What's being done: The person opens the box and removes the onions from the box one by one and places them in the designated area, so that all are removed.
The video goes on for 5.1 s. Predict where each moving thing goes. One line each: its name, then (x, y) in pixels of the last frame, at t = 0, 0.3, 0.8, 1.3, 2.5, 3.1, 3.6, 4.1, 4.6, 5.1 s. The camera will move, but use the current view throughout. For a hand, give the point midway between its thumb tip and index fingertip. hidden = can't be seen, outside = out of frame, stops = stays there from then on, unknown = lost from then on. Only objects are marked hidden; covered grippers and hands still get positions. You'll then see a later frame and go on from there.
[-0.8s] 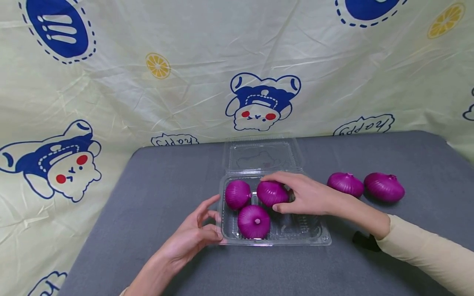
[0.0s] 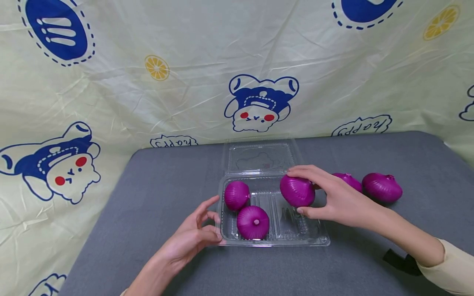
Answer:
purple onion: (297, 190) (312, 189) (346, 190) (370, 195) (430, 193) (430, 189) (426, 192) (420, 191) stops
right hand: (300, 193) (315, 193) (347, 192) (370, 196) (426, 186) (427, 181) (419, 183) (419, 184) (414, 176) (374, 185)

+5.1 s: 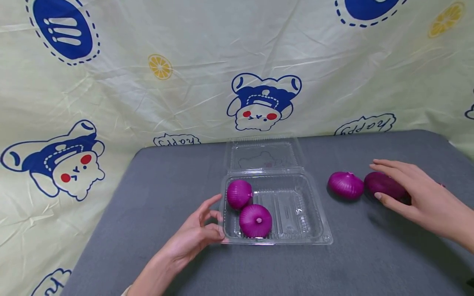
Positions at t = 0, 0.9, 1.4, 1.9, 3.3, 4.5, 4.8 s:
purple onion: (256, 221) (256, 221) (256, 221) (256, 221) (262, 220) (280, 217) (292, 212)
right hand: (377, 183) (309, 209) (283, 217) (266, 221) (266, 219) (286, 215) (300, 212)

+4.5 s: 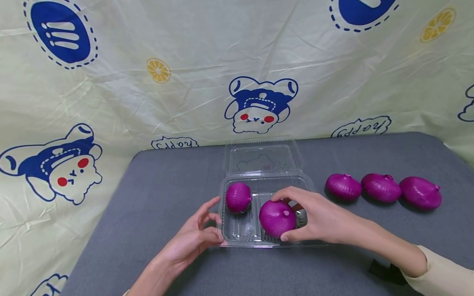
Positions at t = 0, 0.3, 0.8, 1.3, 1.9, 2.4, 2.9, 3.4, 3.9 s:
purple onion: (278, 219) (290, 214) (323, 218) (350, 220) (358, 221) (358, 218) (352, 216) stops
right hand: (284, 217) (297, 214) (331, 216) (354, 217) (359, 216) (359, 214) (363, 216) (356, 212) (324, 215)

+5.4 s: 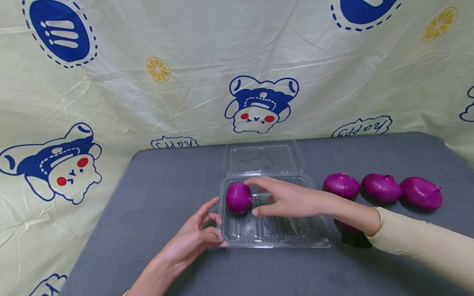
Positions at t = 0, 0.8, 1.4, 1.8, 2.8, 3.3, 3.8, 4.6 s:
purple onion: (238, 198) (239, 212) (247, 213) (255, 208) (296, 200) (328, 200) (357, 202) (394, 211)
right hand: (256, 196) (245, 210) (253, 211) (260, 209) (298, 200) (327, 199) (355, 200) (393, 206)

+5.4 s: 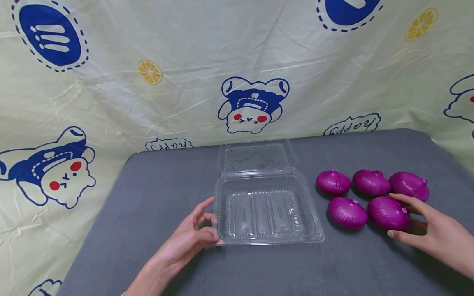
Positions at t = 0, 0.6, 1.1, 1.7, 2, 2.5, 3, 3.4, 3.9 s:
right hand: (390, 213) (389, 210) (393, 206) (358, 195) (332, 190) (317, 189) (307, 189) (298, 196) (294, 202)

